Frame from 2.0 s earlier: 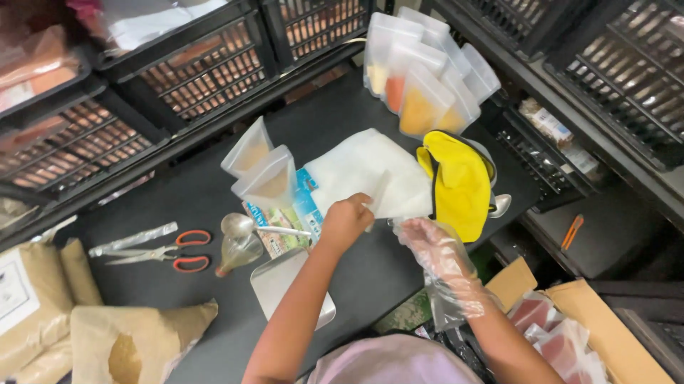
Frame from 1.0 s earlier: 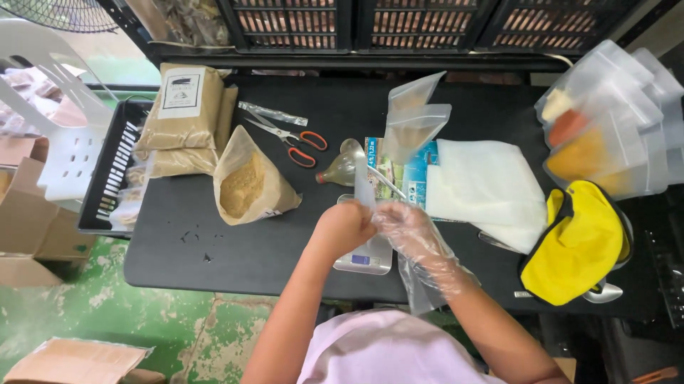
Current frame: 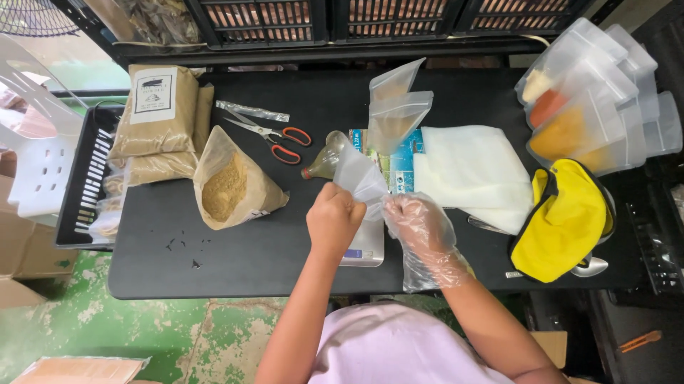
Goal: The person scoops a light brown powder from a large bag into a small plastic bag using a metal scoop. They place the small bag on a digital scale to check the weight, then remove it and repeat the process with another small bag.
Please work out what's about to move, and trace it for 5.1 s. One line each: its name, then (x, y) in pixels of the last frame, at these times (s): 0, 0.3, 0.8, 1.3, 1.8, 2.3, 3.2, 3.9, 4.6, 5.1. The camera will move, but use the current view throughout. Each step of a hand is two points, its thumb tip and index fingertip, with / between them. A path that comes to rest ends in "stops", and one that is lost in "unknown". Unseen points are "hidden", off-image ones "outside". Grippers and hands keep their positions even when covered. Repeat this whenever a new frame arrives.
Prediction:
small clear plastic pouch: (361, 181) (358, 189) (339, 205) (374, 206) (373, 201) (377, 205) (316, 239) (304, 222) (305, 209) (293, 226)
translucent plastic funnel: (323, 164) (323, 164) (323, 164) (323, 164) (323, 164) (323, 164) (323, 164) (326, 166) (308, 165) (301, 205)
metal scoop spoon: (339, 144) (339, 144) (339, 144) (339, 144) (339, 144) (339, 144) (339, 144) (339, 144) (339, 144) (349, 157)
left hand: (350, 205)/(348, 216) (364, 213)/(354, 215) (382, 210)/(372, 214) (336, 198)/(325, 195) (329, 192)/(315, 178) (328, 223)/(324, 217) (330, 279)/(324, 191) (309, 247)/(290, 199) (316, 228)/(293, 186) (314, 232)/(283, 193)
right hand: (377, 201)/(398, 221) (372, 215)/(388, 223) (377, 256)/(367, 222) (435, 228)/(401, 208) (457, 218)/(405, 203) (444, 208)/(437, 201) (337, 248)/(336, 238) (339, 176)/(343, 170) (339, 194)/(341, 196) (365, 168)/(368, 165)

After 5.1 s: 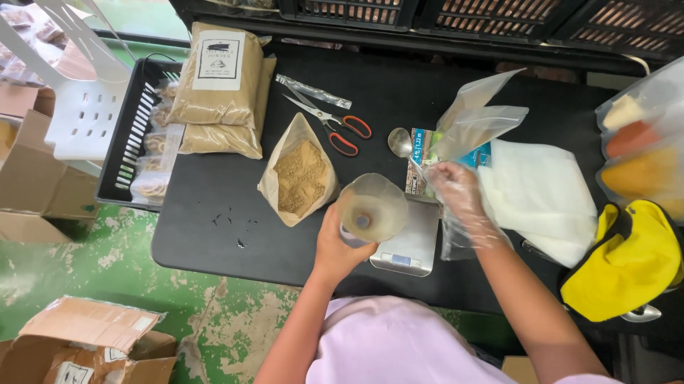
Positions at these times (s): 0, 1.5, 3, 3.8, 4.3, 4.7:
small clear plastic pouch: (358, 229) (251, 270) (221, 223) (235, 225) (247, 232) (251, 235)
translucent plastic funnel: (371, 210) (252, 257) (219, 196) (257, 201) (262, 201) (264, 207)
metal scoop spoon: (413, 160) (354, 174) (305, 184) (318, 167) (274, 208) (271, 213)
left hand: (379, 240)/(352, 194) (287, 262)/(231, 234) (246, 223)/(182, 182) (255, 237)/(201, 182) (275, 238)/(210, 186) (281, 239)/(218, 188)
right hand: (430, 176)/(433, 173) (411, 210)/(409, 219) (348, 181)/(343, 199) (409, 138)/(391, 176) (321, 244)/(322, 237) (317, 261)/(318, 252)

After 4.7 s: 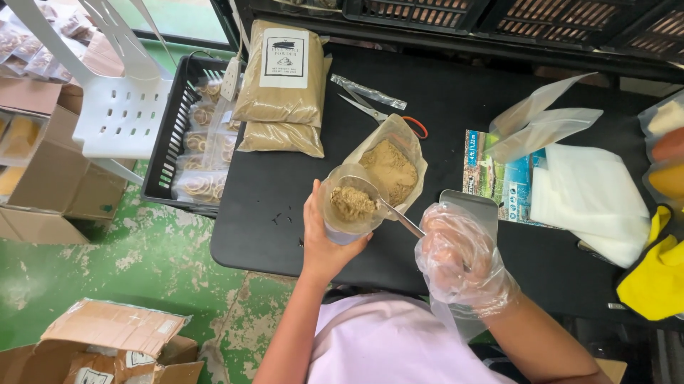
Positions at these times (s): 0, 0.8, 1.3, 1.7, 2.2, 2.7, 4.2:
small clear plastic pouch: (342, 228) (341, 227) (336, 225) (324, 219) (331, 220) (322, 219) (344, 222)
translucent plastic funnel: (349, 201) (355, 203) (341, 196) (314, 193) (321, 191) (309, 189) (351, 192)
metal scoop spoon: (383, 205) (386, 210) (421, 180) (411, 168) (397, 183) (394, 181) (384, 191)
left hand: (370, 233)/(311, 180) (368, 229)/(323, 183) (360, 229)/(309, 183) (350, 227)/(288, 181) (354, 227)/(297, 177) (345, 224)/(284, 177) (365, 227)/(318, 172)
right hand: (438, 253)/(433, 244) (437, 263)/(434, 252) (456, 258)/(456, 247) (443, 184)/(438, 188) (428, 169)/(422, 193) (448, 170)/(432, 203) (448, 211)/(451, 202)

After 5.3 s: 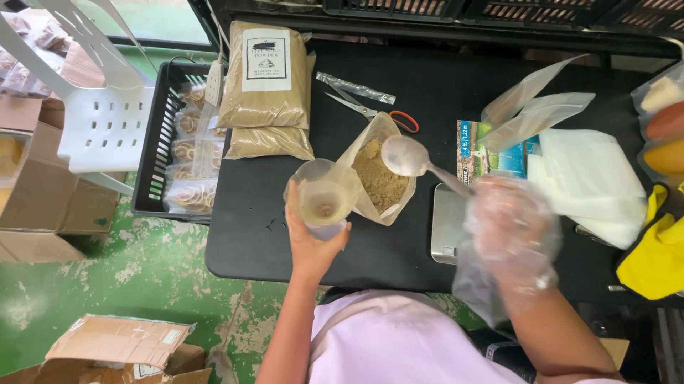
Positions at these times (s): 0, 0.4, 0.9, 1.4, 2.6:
translucent plastic funnel: (323, 193) (319, 193) (314, 190) (300, 191) (306, 193)
metal scoop spoon: (429, 166) (387, 177) (383, 182) (385, 177) (395, 178)
left hand: (349, 225)/(294, 182) (351, 225)/(289, 184) (348, 223)/(284, 182) (339, 222)/(272, 184) (340, 224)/(275, 183)
right hand: (487, 204)/(501, 200) (393, 191)/(394, 207) (416, 167)/(410, 189) (434, 164)/(441, 181) (450, 167)/(459, 183)

